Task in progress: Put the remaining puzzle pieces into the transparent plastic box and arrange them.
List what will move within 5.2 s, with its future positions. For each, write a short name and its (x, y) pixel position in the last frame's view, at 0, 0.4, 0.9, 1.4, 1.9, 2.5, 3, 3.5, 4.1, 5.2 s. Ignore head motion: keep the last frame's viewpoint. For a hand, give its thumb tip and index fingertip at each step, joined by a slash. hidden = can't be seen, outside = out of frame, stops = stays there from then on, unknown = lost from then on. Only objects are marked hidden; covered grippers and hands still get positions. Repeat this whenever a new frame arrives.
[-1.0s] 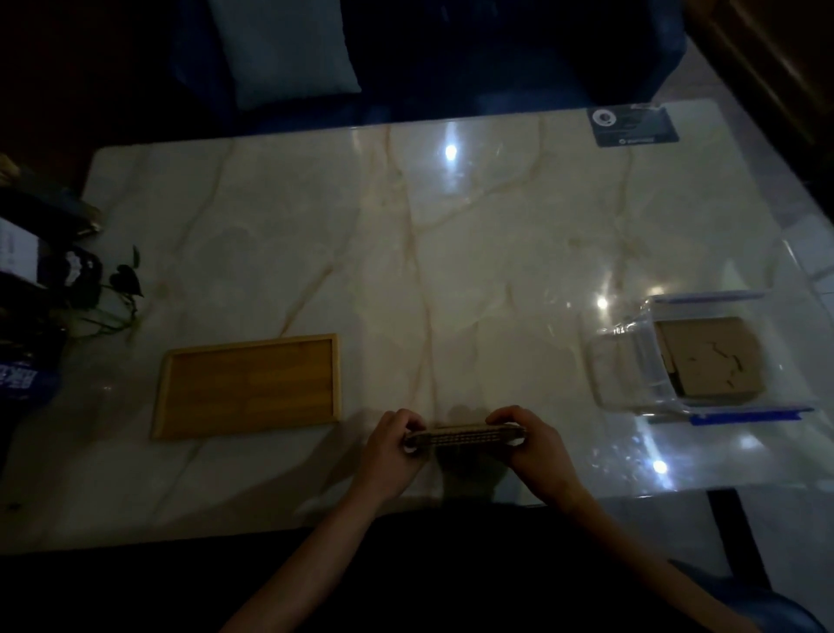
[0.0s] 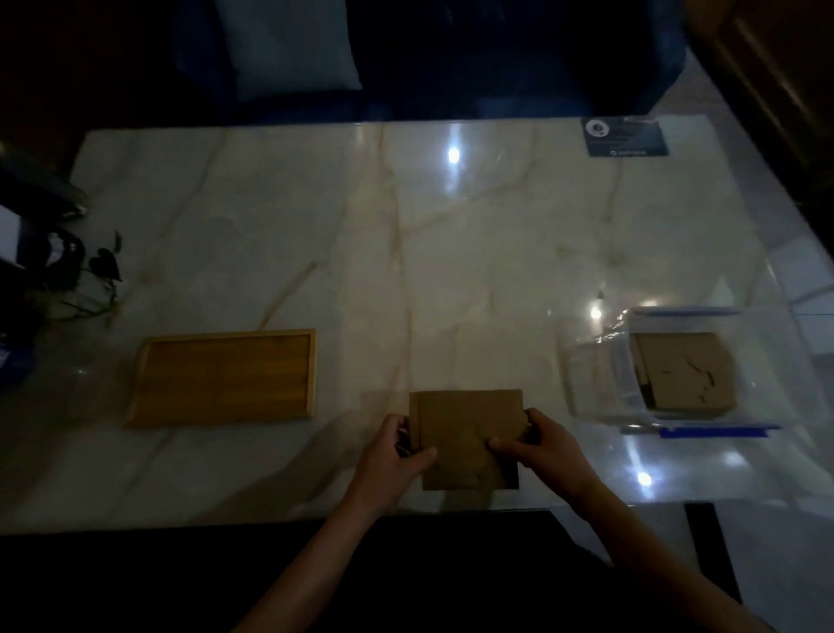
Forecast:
stack of brown puzzle pieces: (467, 439) (553, 430) (679, 417) (720, 386) (704, 365) (687, 368) (689, 367) (689, 366) (694, 368) (688, 374)
left hand: (441, 448)/(424, 432) (523, 444)/(505, 430) (629, 426)/(618, 405) (669, 391)/(656, 375) (668, 363)/(660, 350) (654, 365)/(626, 354) (674, 373)/(627, 346) (673, 365)/(616, 347) (679, 372)/(630, 345) (709, 374)/(675, 331)
right hand: (490, 441)/(504, 424) (595, 421)/(597, 410) (723, 409)/(718, 392) (765, 380)/(759, 363) (736, 356)/(735, 356) (714, 362)/(715, 366) (718, 360)/(718, 364) (722, 365)/(714, 358) (719, 365)/(719, 355) (750, 415)/(762, 336)

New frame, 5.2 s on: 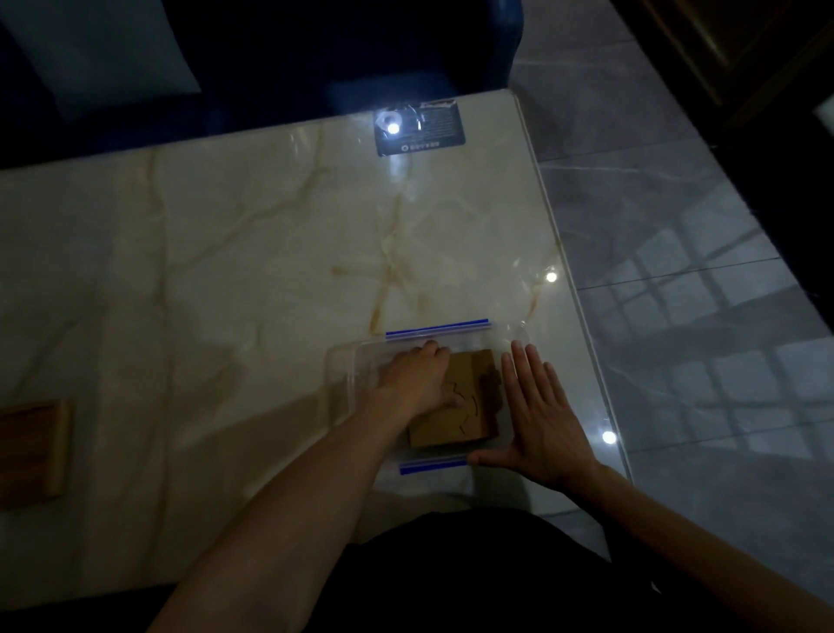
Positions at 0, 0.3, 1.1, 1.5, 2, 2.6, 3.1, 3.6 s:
stack of brown puzzle pieces: (451, 398) (451, 406) (447, 408) (446, 409) (447, 412) (446, 414) stops
left hand: (465, 398)/(447, 350) (465, 405)/(447, 362) (486, 399)/(465, 358) (479, 400)/(460, 351) (427, 400)/(396, 364) (411, 415)/(416, 391) (412, 412)/(416, 393) (419, 419)/(418, 395)
right hand: (464, 453)/(506, 354) (464, 454)/(504, 355) (463, 455)/(504, 356) (464, 458)/(500, 356) (470, 402)/(483, 357) (479, 405)/(475, 386) (476, 403)/(475, 376) (479, 411)/(479, 384)

